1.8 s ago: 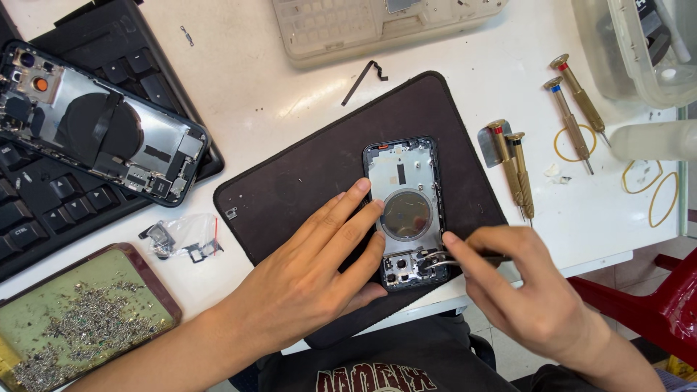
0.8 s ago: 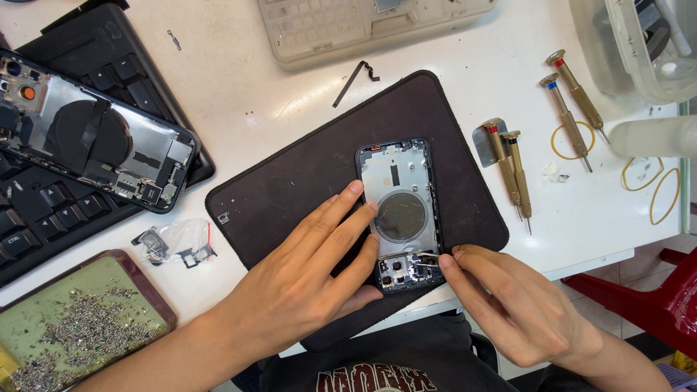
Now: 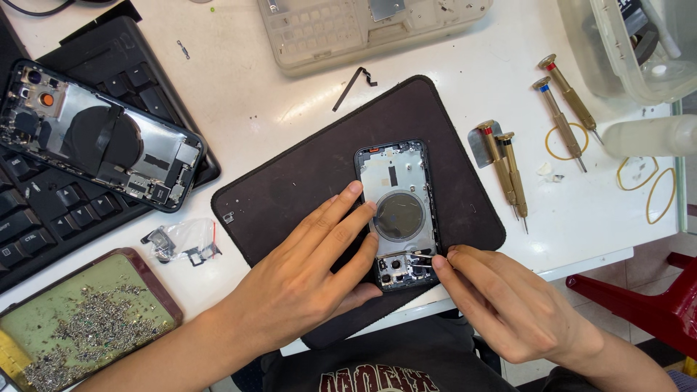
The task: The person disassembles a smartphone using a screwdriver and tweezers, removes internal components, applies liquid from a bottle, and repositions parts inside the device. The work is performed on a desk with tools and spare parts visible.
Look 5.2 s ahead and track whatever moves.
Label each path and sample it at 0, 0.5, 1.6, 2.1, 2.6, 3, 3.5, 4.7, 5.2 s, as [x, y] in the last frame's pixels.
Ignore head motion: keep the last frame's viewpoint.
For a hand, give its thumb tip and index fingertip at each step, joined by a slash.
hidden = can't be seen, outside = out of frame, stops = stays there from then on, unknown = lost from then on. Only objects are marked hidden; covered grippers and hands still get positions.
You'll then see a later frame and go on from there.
curved metal tweezers: [444, 261] [434, 262] [439, 264] [426, 264] [419, 261] [419, 263] [453, 274] [442, 282] [452, 276]
right hand: [456, 280]/[441, 260] [452, 292]/[431, 264] [457, 291]/[437, 266] [449, 298]/[425, 270] [434, 296]/[413, 268] [434, 296]/[416, 268] [437, 289]/[426, 262] [423, 285]/[407, 253] [426, 276]/[418, 245]

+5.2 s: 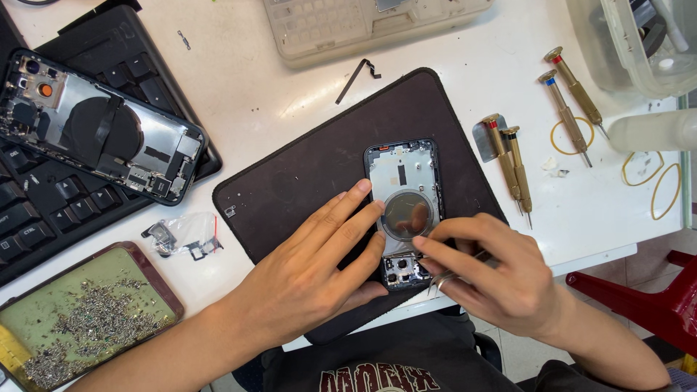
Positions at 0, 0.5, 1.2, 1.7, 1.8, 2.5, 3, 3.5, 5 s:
open phone housing with silver interior and round ring: [406, 215] [408, 217] [401, 243] [386, 270] [384, 269] [383, 260] [384, 258] [381, 257] [378, 264]
curved metal tweezers: [455, 272] [474, 268] [490, 225] [404, 256] [398, 251] [392, 241] [392, 241] [381, 243] [400, 235]
left hand: [383, 299]/[381, 241] [385, 308]/[377, 242] [401, 315]/[351, 235] [358, 321]/[269, 224] [356, 320]/[261, 227] [360, 314]/[269, 234] [360, 311]/[279, 239] [358, 308]/[278, 236] [365, 318]/[268, 240]
right hand: [429, 272]/[421, 241] [471, 275]/[461, 247] [472, 221]/[480, 199] [402, 269]/[380, 245] [397, 264]/[376, 240] [396, 257]/[372, 232] [397, 263]/[372, 234] [413, 264]/[374, 224] [389, 250]/[377, 238]

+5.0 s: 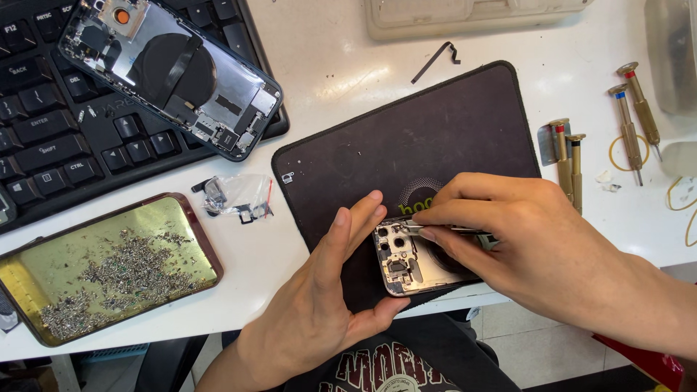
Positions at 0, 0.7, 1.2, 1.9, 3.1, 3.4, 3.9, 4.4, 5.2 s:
open phone housing with silver interior and round ring: [441, 253] [436, 252] [440, 255] [450, 254] [455, 251] [453, 245] [446, 245] stops
curved metal tweezers: [449, 229] [430, 230] [422, 227] [428, 234] [437, 272] [435, 270] [428, 259] [423, 264] [421, 270]
left hand: [406, 307]/[342, 212] [405, 309]/[343, 211] [403, 311]/[348, 211] [401, 303]/[364, 211] [405, 316]/[377, 226] [409, 313]/[386, 228] stops
right hand: [435, 242]/[422, 229] [431, 246]/[418, 222] [430, 245]/[419, 221] [407, 249]/[404, 217] [405, 267]/[422, 249] [414, 264]/[422, 251] [408, 252]/[416, 241] [399, 243]/[422, 248] [398, 245]/[420, 248]

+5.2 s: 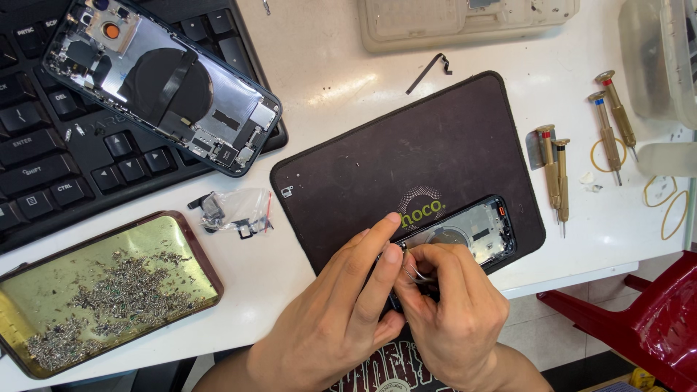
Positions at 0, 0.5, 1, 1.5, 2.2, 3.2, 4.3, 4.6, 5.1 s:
curved metal tweezers: [420, 275] [475, 281] [460, 302] [452, 288] [452, 287] [447, 283] stops
left hand: [404, 313]/[394, 242] [414, 328]/[396, 244] [419, 327]/[402, 240] [419, 326]/[401, 239] [416, 326]/[398, 233] [416, 325]/[400, 237] [416, 319]/[400, 233] unknown
right hand: [396, 252]/[419, 254] [457, 291]/[458, 246] [440, 310]/[433, 288] [432, 290]/[434, 271] [427, 288]/[430, 264] [436, 289]/[429, 264] stops

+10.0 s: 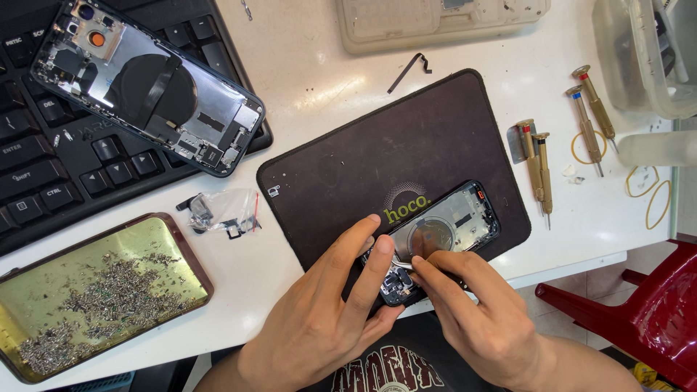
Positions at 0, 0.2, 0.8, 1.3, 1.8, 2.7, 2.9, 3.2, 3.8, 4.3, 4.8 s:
open phone housing with silver interior and round ring: [432, 242] [434, 244] [435, 258] [431, 262] [429, 263] [433, 261] [436, 257] [437, 255] [425, 251] [429, 246] [440, 234]
curved metal tweezers: [431, 271] [432, 271] [431, 267] [430, 261] [428, 259] [424, 260] [417, 262] [418, 267] [438, 274] [451, 268] [446, 261]
left hand: [399, 312]/[385, 234] [399, 311]/[380, 232] [408, 329]/[365, 244] [405, 327]/[359, 245] [404, 327]/[358, 242] [402, 327]/[364, 239] [400, 325]/[365, 239] [397, 326]/[375, 241] [392, 318]/[383, 243] [398, 321]/[389, 239] [408, 321]/[393, 249]
right hand: [416, 282]/[418, 256] [420, 283]/[419, 257] [436, 281]/[428, 256] [436, 275]/[426, 256] [432, 272]/[422, 255] [431, 279]/[424, 260] [427, 286]/[420, 262] [431, 289]/[418, 258] [433, 282]/[431, 256] [440, 275]/[445, 245] [437, 263]/[445, 239]

